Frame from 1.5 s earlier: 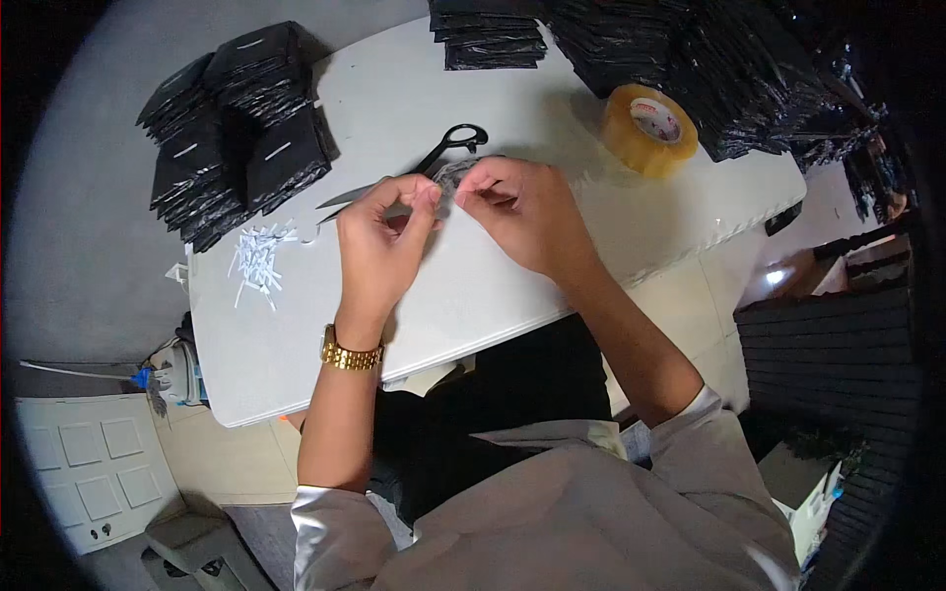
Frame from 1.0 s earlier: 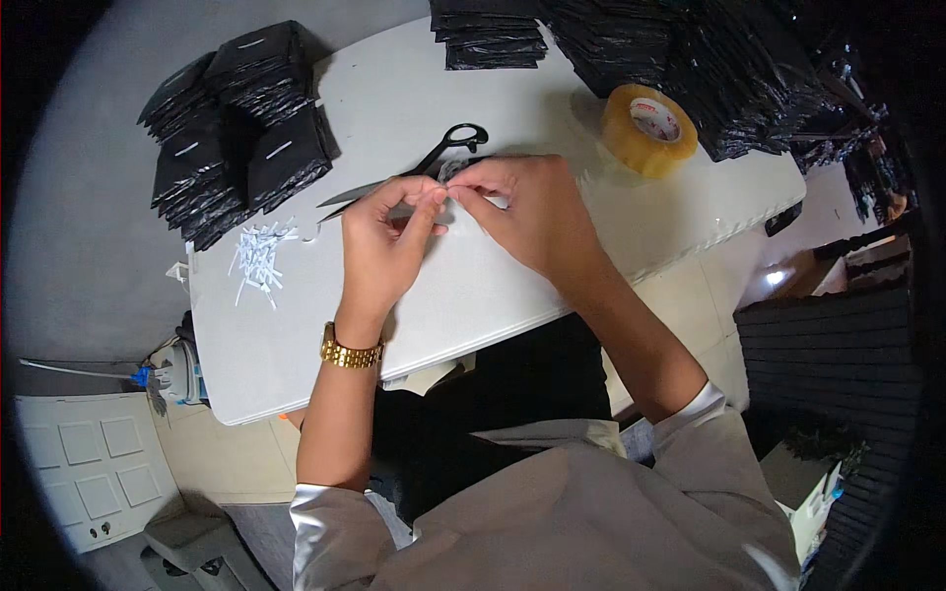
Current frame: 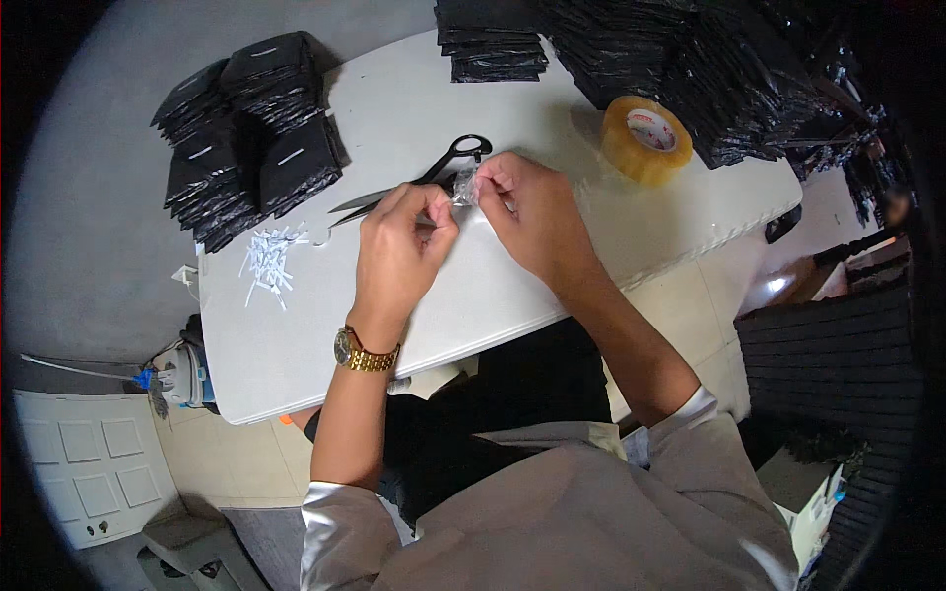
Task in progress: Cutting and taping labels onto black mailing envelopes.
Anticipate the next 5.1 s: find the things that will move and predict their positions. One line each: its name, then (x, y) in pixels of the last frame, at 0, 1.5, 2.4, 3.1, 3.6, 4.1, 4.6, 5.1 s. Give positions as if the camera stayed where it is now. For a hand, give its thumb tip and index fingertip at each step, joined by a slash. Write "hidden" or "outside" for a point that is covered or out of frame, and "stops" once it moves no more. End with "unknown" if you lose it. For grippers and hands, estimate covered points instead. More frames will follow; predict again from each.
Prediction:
left hand: (446, 211)/(443, 201) (454, 215)/(446, 210) (457, 208)/(454, 208) (454, 216)/(443, 214) (427, 217)/(421, 218) (405, 225)/(400, 226) (387, 248)/(377, 241) (305, 307)/(294, 301)
right hand: (478, 185)/(486, 180) (479, 201)/(480, 193) (490, 172)/(500, 172) (493, 169)/(509, 169) (492, 175)/(479, 180) (461, 207)/(467, 183) (486, 184)/(494, 173) (453, 213)/(452, 200)

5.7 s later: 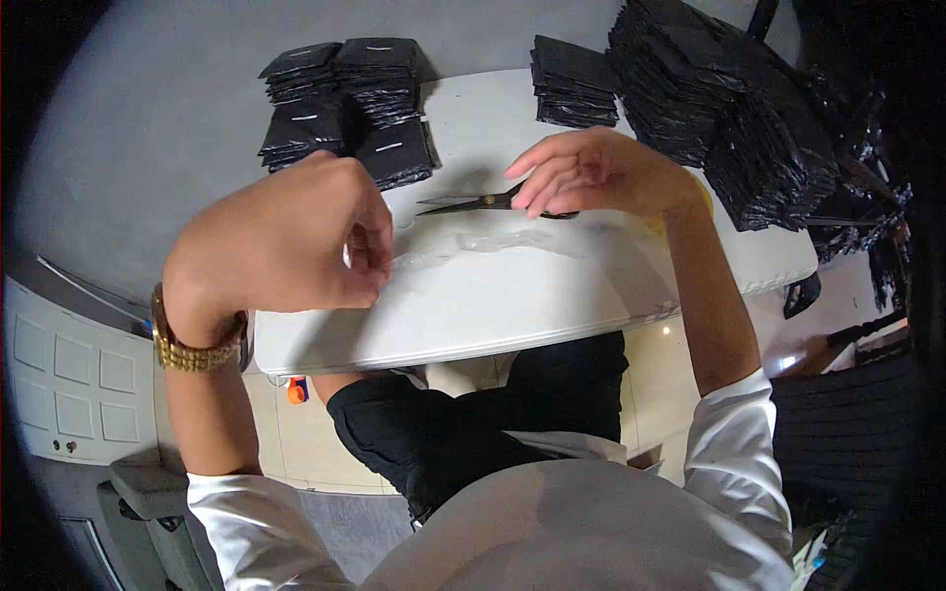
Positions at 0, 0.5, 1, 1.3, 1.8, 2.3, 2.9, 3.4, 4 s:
roll of clear packing tape: (684, 197) (684, 197) (684, 197) (684, 197) (684, 197) (684, 197) (663, 199) (668, 199) (680, 194)
left hand: (367, 285)/(373, 266) (347, 279)/(378, 242) (287, 173)/(327, 154) (390, 223)/(372, 191) (365, 244)/(354, 251) (347, 235)/(337, 263) (329, 256)/(326, 249) (328, 240)/(331, 243) (344, 266)/(308, 246)
right hand: (546, 215)/(517, 191) (455, 266)/(449, 241) (450, 221)/(454, 226) (451, 224)/(456, 230) (519, 220)/(530, 222) (525, 209)/(542, 220) (664, 243)/(653, 194) (673, 242)/(659, 195) (438, 230)/(420, 216)

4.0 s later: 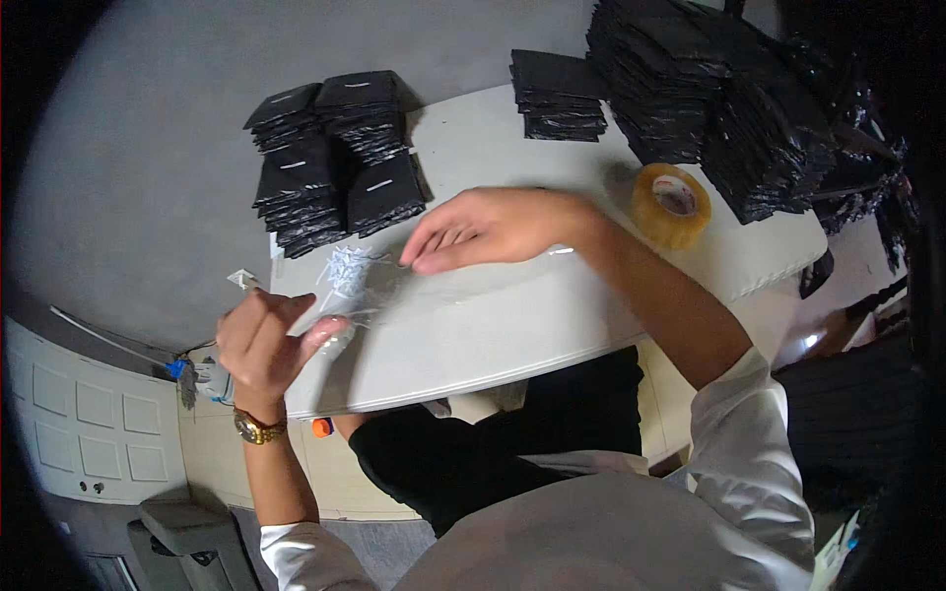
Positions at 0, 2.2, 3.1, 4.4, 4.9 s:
left hand: (340, 320)/(302, 305) (293, 312)/(293, 319) (289, 285)/(289, 277) (244, 286)/(259, 286) (250, 286)/(261, 284)
right hand: (425, 277)/(409, 262) (657, 226)/(658, 189) (662, 235)/(662, 191) (670, 201)/(660, 169) (679, 233)/(665, 173)

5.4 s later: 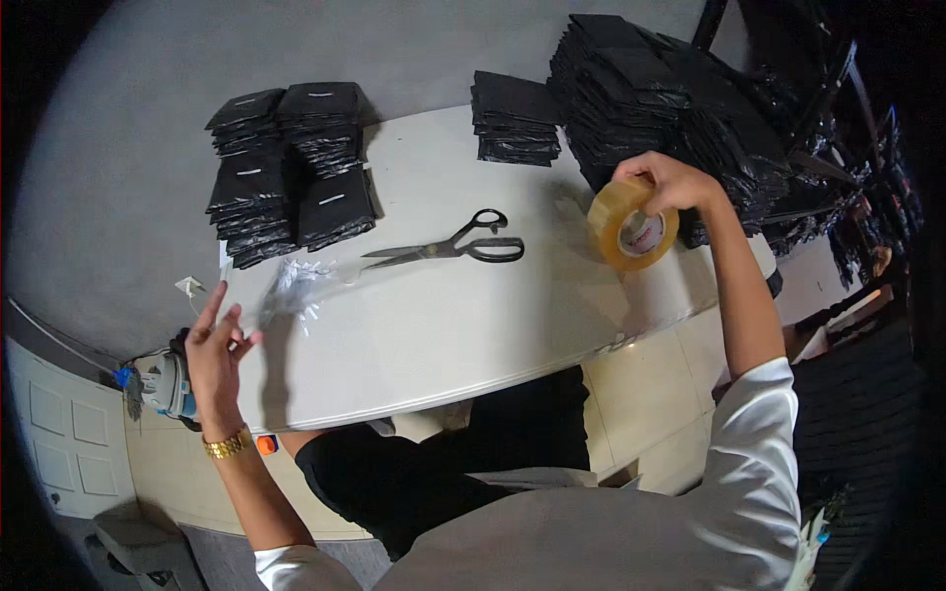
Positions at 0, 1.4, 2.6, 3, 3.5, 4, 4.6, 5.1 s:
roll of clear packing tape: (633, 223) (600, 243) (618, 227) (630, 224) stops
black-handled scissors: (439, 250) (439, 250) (439, 250) (439, 250) (439, 250) (439, 250) (449, 248) (447, 273)
left hand: (230, 308)/(222, 285) (245, 386)/(274, 339) (234, 297)/(239, 294) (212, 284)/(220, 283) (231, 328)/(238, 329) (235, 312)/(245, 317) (211, 262)/(221, 271) (210, 265)/(214, 297)
right hand: (652, 217)/(620, 197) (360, 330)/(360, 316) (617, 259)/(613, 222) (632, 261)/(629, 228) (623, 254)/(624, 207) (632, 248)/(628, 200) (496, 248)/(478, 223) (495, 285)/(489, 273)

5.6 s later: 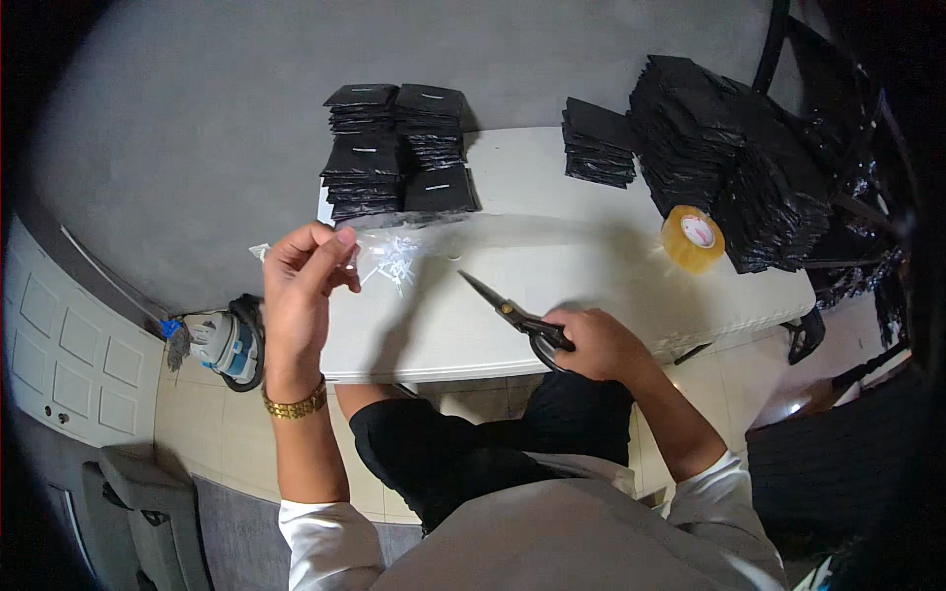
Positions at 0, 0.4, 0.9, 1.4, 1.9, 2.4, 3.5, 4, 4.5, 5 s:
black-handled scissors: (517, 316) (490, 411) (450, 407) (427, 394) (422, 384) (423, 370) (421, 384) (442, 379) (471, 330) (490, 310)
left hand: (342, 228)/(339, 260) (350, 273)/(353, 293) (374, 295)/(376, 321) (378, 315)/(379, 340) (384, 320)/(384, 346) (362, 318)/(378, 342) (393, 310)/(385, 307) (403, 270)/(400, 276) (380, 255)/(387, 263) (338, 249)/(375, 269)
right hand: (564, 350)/(554, 321) (520, 454)/(511, 421) (458, 478)/(462, 444) (429, 460)/(433, 431) (427, 443)/(431, 424) (427, 410)/(424, 411) (431, 426)/(435, 415) (439, 429)/(453, 402) (509, 361)/(520, 319) (552, 330)/(550, 308)

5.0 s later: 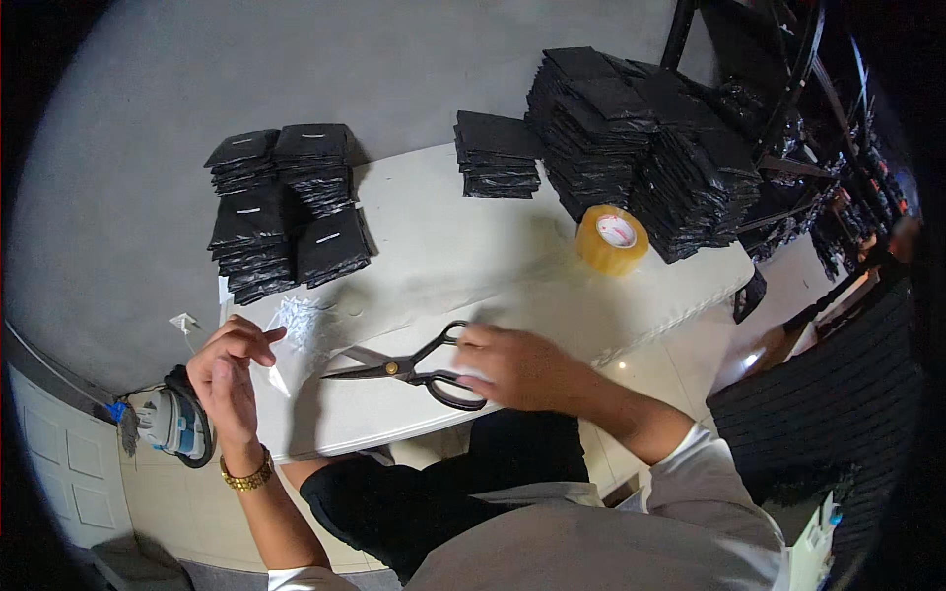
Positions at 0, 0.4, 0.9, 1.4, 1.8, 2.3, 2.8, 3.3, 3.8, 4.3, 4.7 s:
roll of clear packing tape: (612, 239) (606, 239) (615, 250) (594, 221) (589, 236) (586, 245) stops
left hand: (217, 357)/(265, 361) (204, 340)/(251, 353) (197, 350)/(243, 369) (188, 349)/(211, 348) (246, 372)/(229, 325) (297, 385)/(281, 336) (325, 418)/(303, 367) (178, 382)/(255, 312) (224, 360)/(283, 320) (221, 362)/(272, 321) (245, 374)/(285, 340)
right hand: (471, 375)/(464, 352) (619, 251)/(603, 215) (607, 228)/(582, 226) (604, 230)/(599, 197) (600, 265)/(594, 228) (398, 279)/(386, 228) (300, 274)/(311, 272) (303, 308)/(305, 291) (315, 313)/(304, 265) (457, 378)/(450, 337) (338, 349)/(329, 292)

